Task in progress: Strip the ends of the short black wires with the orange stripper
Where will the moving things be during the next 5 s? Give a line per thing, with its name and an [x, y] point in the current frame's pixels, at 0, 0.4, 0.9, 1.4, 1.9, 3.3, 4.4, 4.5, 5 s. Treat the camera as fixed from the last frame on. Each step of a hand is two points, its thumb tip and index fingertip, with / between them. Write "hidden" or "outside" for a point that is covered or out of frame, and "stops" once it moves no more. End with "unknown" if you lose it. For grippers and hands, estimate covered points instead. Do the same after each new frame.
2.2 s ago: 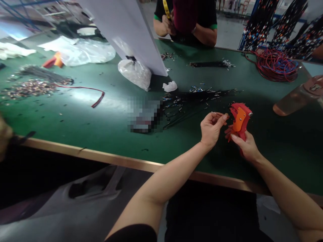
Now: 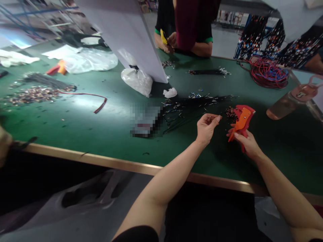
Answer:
orange and red wire stripper: [242, 123] [245, 132] [237, 134] [237, 134] [237, 133] [233, 135] stops
short black wire: [215, 117] [210, 112] [214, 114] [212, 114] [212, 114] [216, 116] stops
left hand: [222, 117]/[217, 118] [217, 111]/[214, 112] [221, 115]/[218, 114] [220, 114]/[218, 115] [220, 114]/[217, 115] [223, 117]/[220, 118] stops
right hand: [232, 133]/[231, 127] [237, 140]/[234, 135] [231, 144]/[228, 140] [230, 141]/[231, 147] [229, 139]/[233, 146] [227, 143]/[231, 150] [232, 145]/[227, 144] [232, 145]/[227, 145] [229, 142]/[232, 151]

